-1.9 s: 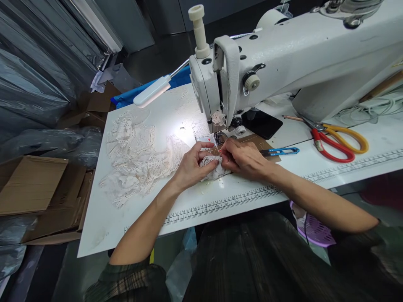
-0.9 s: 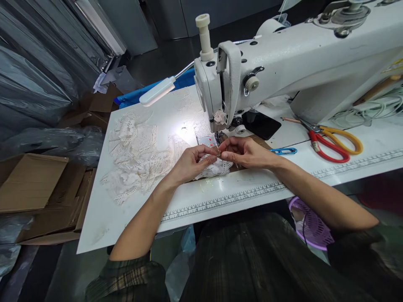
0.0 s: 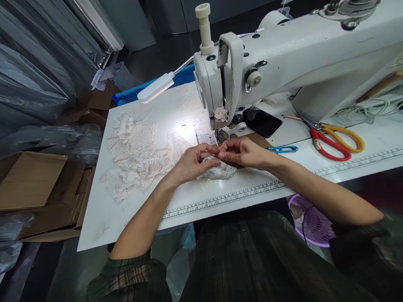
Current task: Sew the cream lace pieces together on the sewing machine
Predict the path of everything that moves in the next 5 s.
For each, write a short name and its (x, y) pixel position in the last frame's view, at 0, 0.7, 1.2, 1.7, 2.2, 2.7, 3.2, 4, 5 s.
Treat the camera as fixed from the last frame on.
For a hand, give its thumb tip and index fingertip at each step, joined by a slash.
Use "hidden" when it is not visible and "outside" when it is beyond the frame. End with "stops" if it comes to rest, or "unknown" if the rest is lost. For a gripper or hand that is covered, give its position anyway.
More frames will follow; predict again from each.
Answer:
cream lace piece: (218, 169) (223, 173) (208, 176) (209, 177) (202, 164) (213, 163) (215, 161) stops
left hand: (223, 163)/(220, 158) (224, 166)/(222, 173) (204, 169)/(201, 153) (201, 162)/(196, 153) (202, 165)/(194, 143) (206, 161)/(209, 155) (213, 163)/(216, 150) (222, 174)/(218, 167) (218, 167)/(220, 152)
right hand: (215, 158)/(224, 161) (233, 155)/(238, 156) (236, 163)/(237, 156) (220, 183)/(228, 185) (215, 162)/(211, 163) (226, 160)/(220, 161) (227, 164)/(226, 166) (226, 168)/(228, 170) (260, 145)/(262, 151)

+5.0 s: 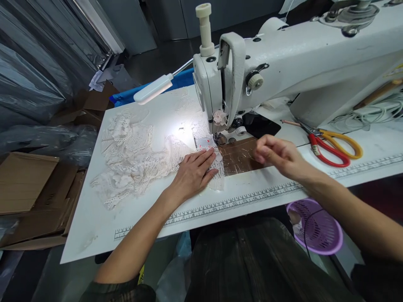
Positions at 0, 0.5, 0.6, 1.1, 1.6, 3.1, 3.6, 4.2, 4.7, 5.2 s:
cream lace piece: (213, 164) (207, 163) (207, 163) (207, 167) (208, 164) (206, 166) (204, 169) (209, 171) (215, 167) (215, 162)
left hand: (217, 172)/(219, 157) (196, 153)/(197, 148) (195, 156)/(195, 152) (205, 179)/(205, 173) (208, 180)/(208, 182) (214, 190)/(217, 176) (197, 152)/(194, 155) (209, 160)/(210, 154) (216, 160)/(216, 149) (216, 158)/(217, 146)

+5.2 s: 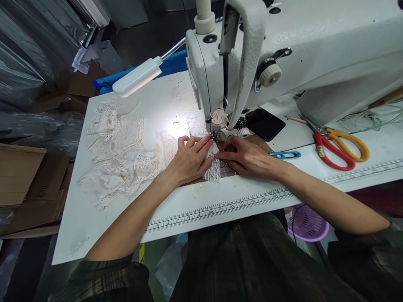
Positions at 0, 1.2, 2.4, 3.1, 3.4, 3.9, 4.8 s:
cream lace piece: (212, 163) (211, 157) hidden (205, 141) stops
left hand: (213, 159)/(215, 144) (212, 158)/(215, 153) unknown
right hand: (226, 162)/(214, 158) (226, 161)/(215, 156) (244, 150)/(234, 142) (221, 167)/(221, 164) (224, 160)/(220, 157) (230, 168)/(218, 169) (229, 158)/(218, 157)

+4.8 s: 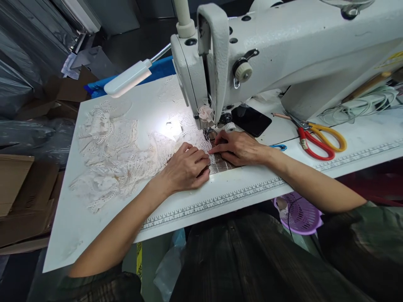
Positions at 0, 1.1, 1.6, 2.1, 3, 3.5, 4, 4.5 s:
cream lace piece: (196, 138) (187, 124) (186, 123) (183, 121) (178, 110) (163, 132) (168, 155) (214, 185)
left hand: (210, 168)/(211, 163) (207, 162)/(209, 150) (207, 158)/(207, 144) (207, 156)/(205, 140) (194, 131)/(196, 133) (152, 134)/(154, 128) (178, 166)/(176, 167) (198, 198)/(208, 188)
right hand: (221, 154)/(210, 154) (219, 150)/(208, 143) (218, 150)/(206, 143) (221, 130)/(221, 139) (224, 145)/(218, 143) unknown

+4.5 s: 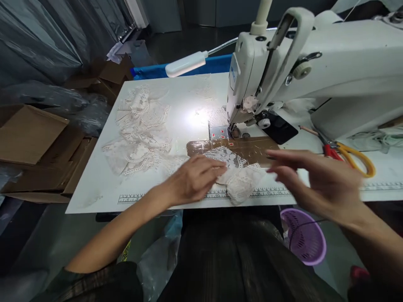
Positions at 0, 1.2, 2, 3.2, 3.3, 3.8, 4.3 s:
cream lace piece: (234, 173) (231, 153) (222, 179) (231, 160) (227, 157) (252, 160) (231, 166)
cream lace piece: (176, 164) (176, 164) (176, 164) (176, 164) (176, 164) (194, 155) (207, 175)
blue thread snips: (293, 158) (293, 158) (272, 153) (279, 146) stops
left hand: (216, 182)/(228, 174) (219, 151)/(216, 139) (228, 168)/(225, 147) (244, 158)/(239, 143) (241, 153)/(244, 141) (189, 162)/(187, 162) (237, 165)/(232, 146)

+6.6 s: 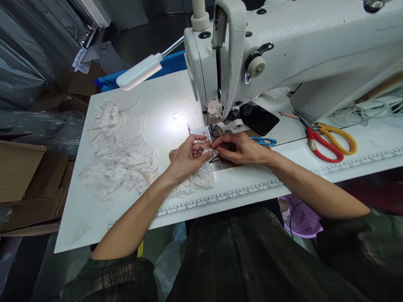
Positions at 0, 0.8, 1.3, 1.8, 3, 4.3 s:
cream lace piece: (201, 174) (201, 176) (200, 175) (201, 180) (204, 163) (209, 161)
left hand: (215, 155)/(208, 142) (217, 156)/(210, 145) (217, 155)/(216, 155) (220, 165)/(221, 167) (211, 148)/(202, 147) (210, 148)/(205, 143)
right hand: (217, 153)/(214, 150) (218, 152)/(218, 150) (216, 150)/(220, 150) (230, 159)/(230, 159) (204, 166)/(209, 158) (208, 156)/(213, 156)

